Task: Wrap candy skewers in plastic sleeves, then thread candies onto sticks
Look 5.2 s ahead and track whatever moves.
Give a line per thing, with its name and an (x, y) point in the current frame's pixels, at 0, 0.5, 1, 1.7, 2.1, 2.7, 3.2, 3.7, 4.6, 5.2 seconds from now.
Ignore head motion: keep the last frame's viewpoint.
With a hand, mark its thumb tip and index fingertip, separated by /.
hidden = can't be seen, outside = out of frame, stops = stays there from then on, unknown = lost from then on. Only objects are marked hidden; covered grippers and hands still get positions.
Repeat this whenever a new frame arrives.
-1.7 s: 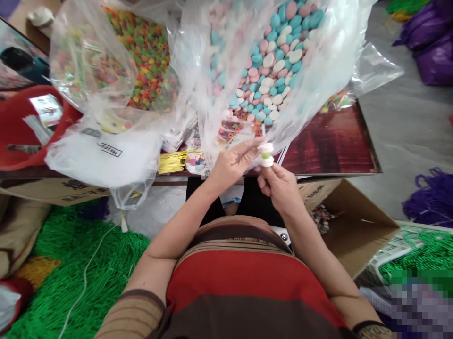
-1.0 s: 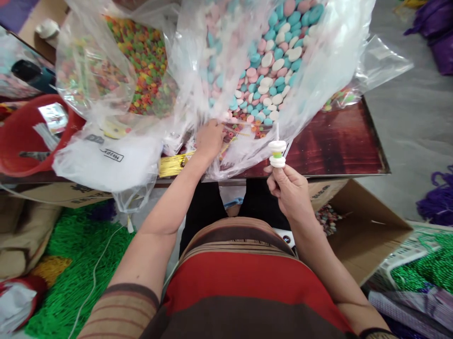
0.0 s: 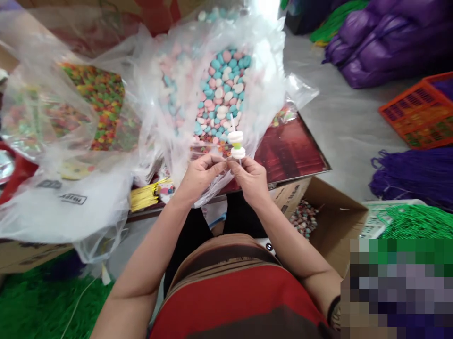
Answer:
candy skewer with white marshmallows and green gummy: (236, 146) (245, 144) (242, 145) (322, 56) (251, 137) (219, 135) (228, 128) (221, 135) (209, 146) (221, 177)
left hand: (231, 164)/(226, 165) (240, 157)/(233, 164) (238, 155)/(230, 161) (200, 157)/(201, 163) (201, 160)/(204, 158) (196, 159)/(198, 158) (199, 155)/(196, 156) (201, 158)/(199, 159) (208, 156)/(206, 161) (199, 155)/(199, 158)
right hand: (228, 161)/(227, 161) (239, 158)/(242, 167) (236, 156)/(242, 164) (317, 72)/(316, 82) (254, 156)/(251, 158) (223, 146)/(222, 150) (226, 143)/(229, 150) (221, 147)/(224, 152) (211, 158)/(211, 162) (229, 192)/(224, 196)

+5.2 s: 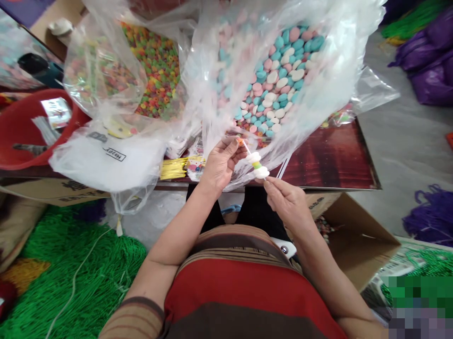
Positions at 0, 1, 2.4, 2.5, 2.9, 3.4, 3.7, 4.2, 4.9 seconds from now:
candy skewer with white marshmallows and green gummy: (257, 165) (249, 167) (299, 156) (297, 156) (297, 155) (287, 135) (286, 134) (280, 137) (278, 147)
orange gummy candy: (241, 141) (245, 157) (301, 142) (299, 142) (299, 140) (288, 117) (286, 114) (280, 119) (276, 129)
blue and white marshmallow: hidden hidden hidden hidden hidden (269, 148) (266, 152) (260, 154) (244, 149)
left hand: (238, 137)/(238, 141) (250, 137)/(251, 149) (249, 120)/(253, 117) unknown
right hand: (264, 182)/(254, 185) (251, 175)/(245, 186) (297, 164)/(286, 172) (297, 164)/(285, 172) (296, 162)/(285, 168) (274, 145)/(267, 144) (268, 151)/(269, 150) (263, 155)/(263, 151) (272, 163)/(260, 163)

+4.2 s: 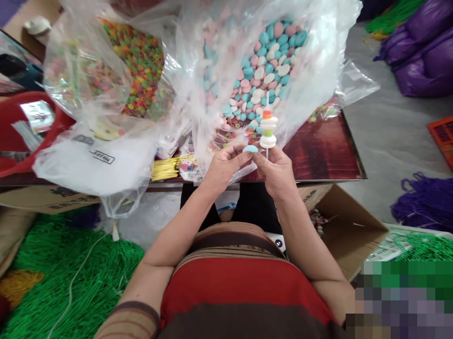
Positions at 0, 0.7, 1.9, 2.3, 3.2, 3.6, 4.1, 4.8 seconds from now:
candy skewer with white marshmallows and green gummy: (268, 133) (267, 143) (250, 171) (250, 168) (329, 151) (328, 142) stops
white skewer stick: (274, 164) (274, 164) (274, 164) (274, 164) (274, 164) (274, 164) (277, 164) (291, 154)
orange gummy candy: (267, 115) (264, 125) (243, 158) (242, 157) (329, 139) (329, 131) stops
blue and white marshmallow: (250, 150) (234, 146) (239, 150) (239, 150) (328, 133) (330, 127) stops
left hand: (257, 149)/(249, 151) (238, 145)/(232, 145) (237, 152)/(240, 145) (235, 139)/(239, 141) (222, 144)/(225, 138) (236, 152)/(237, 147) (234, 149)/(238, 145) (240, 128)/(249, 126)
right hand: (251, 151)/(253, 147) (261, 158)/(250, 159) (251, 181)/(244, 190) (251, 178)/(250, 181) (289, 166)/(287, 167) (290, 154)/(294, 147) (281, 150)/(288, 147) (289, 150)/(293, 149)

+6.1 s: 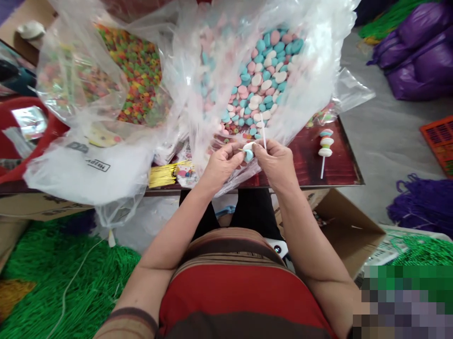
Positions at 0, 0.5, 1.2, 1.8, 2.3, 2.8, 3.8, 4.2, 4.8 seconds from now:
white skewer stick: (264, 137) (247, 151) (256, 152) (253, 153) (244, 172) (244, 177) (242, 185) (257, 160) (265, 154)
blue and white marshmallow: (248, 153) (239, 152) (242, 161) (235, 160) (231, 153) (235, 155) (243, 165) (262, 162) (268, 162)
left hand: (247, 153)/(246, 146) (233, 147)/(234, 151) (243, 156)/(242, 158) (238, 159)/(235, 158) (236, 153)/(229, 151) (239, 157)/(233, 151) (242, 169)/(247, 164) (227, 150)/(238, 147) (227, 143)/(231, 142)
right hand: (252, 144)/(251, 148) (245, 159)/(242, 158) (243, 157)/(245, 162) (242, 157)/(241, 156) (246, 180)/(236, 176) (250, 183)/(236, 181) (244, 183)/(243, 191) (256, 168)/(255, 175) (262, 166)/(258, 173)

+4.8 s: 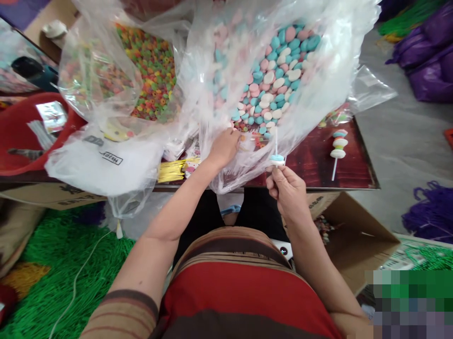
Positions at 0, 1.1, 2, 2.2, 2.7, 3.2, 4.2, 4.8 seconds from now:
white skewer stick: (277, 152) (262, 157) (254, 162) (254, 162) (257, 164) (269, 155) (277, 141) (273, 145)
blue and white marshmallow: (277, 160) (263, 163) (257, 167) (257, 168) (257, 167) (270, 160) (277, 143) (273, 147)
pink gummy candy: hidden hidden (246, 139) (246, 140) (254, 157) (269, 153) (278, 134) (273, 138)
blue and white marshmallow: hidden hidden hidden hidden hidden hidden (257, 151) (255, 160)
left hand: (235, 141)/(239, 140) (245, 147)/(247, 132) (249, 138)/(246, 137) (249, 139)/(245, 139) (260, 144)/(251, 150) (242, 117)/(241, 111) (262, 155)/(253, 148) (255, 148)/(248, 156)
right hand: (272, 164)/(267, 171) (260, 167)/(256, 175) (255, 173)/(249, 179) (255, 174)/(249, 180) (256, 172)/(251, 180) (269, 165)/(261, 173) (260, 154)/(261, 151) (261, 158)/(262, 162)

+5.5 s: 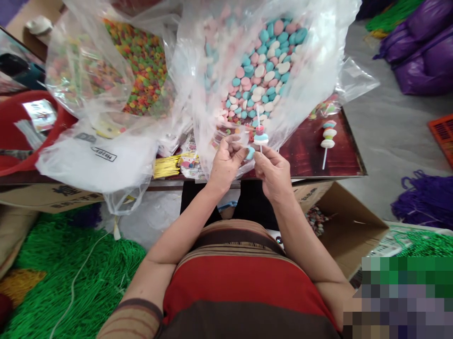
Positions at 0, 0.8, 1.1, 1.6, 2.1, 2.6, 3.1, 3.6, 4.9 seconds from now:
white skewer stick: (260, 137) (255, 154) (248, 165) (250, 168) (254, 167) (290, 147) (282, 151) (258, 158) (285, 153)
blue and white marshmallow: (261, 139) (257, 158) (250, 168) (252, 171) (254, 167) (289, 152) (282, 155) (260, 161) (284, 156)
pink gummy candy: (260, 130) (253, 150) (246, 161) (248, 165) (252, 162) (290, 144) (282, 148) (257, 155) (285, 150)
blue and white marshmallow: (250, 153) (234, 145) (237, 143) (239, 146) (251, 157) (291, 137) (281, 141) (254, 149) (286, 143)
red gummy candy: hidden hidden hidden hidden hidden hidden hidden (247, 133) (288, 137)
left hand: (254, 144)/(241, 140) (239, 137)/(236, 144) (237, 138)/(238, 138) (240, 150)/(240, 141) (250, 157)/(254, 154) (248, 137)/(254, 136) (248, 134)/(250, 132) (249, 131)/(244, 135) unknown
right hand: (251, 150)/(248, 145) (257, 167)/(248, 169) (253, 178)/(242, 180) (254, 180)/(244, 184) (254, 172)/(247, 181) (287, 154)/(279, 164) (280, 159)/(271, 167) (259, 166)/(255, 173) (281, 160)/(275, 169)

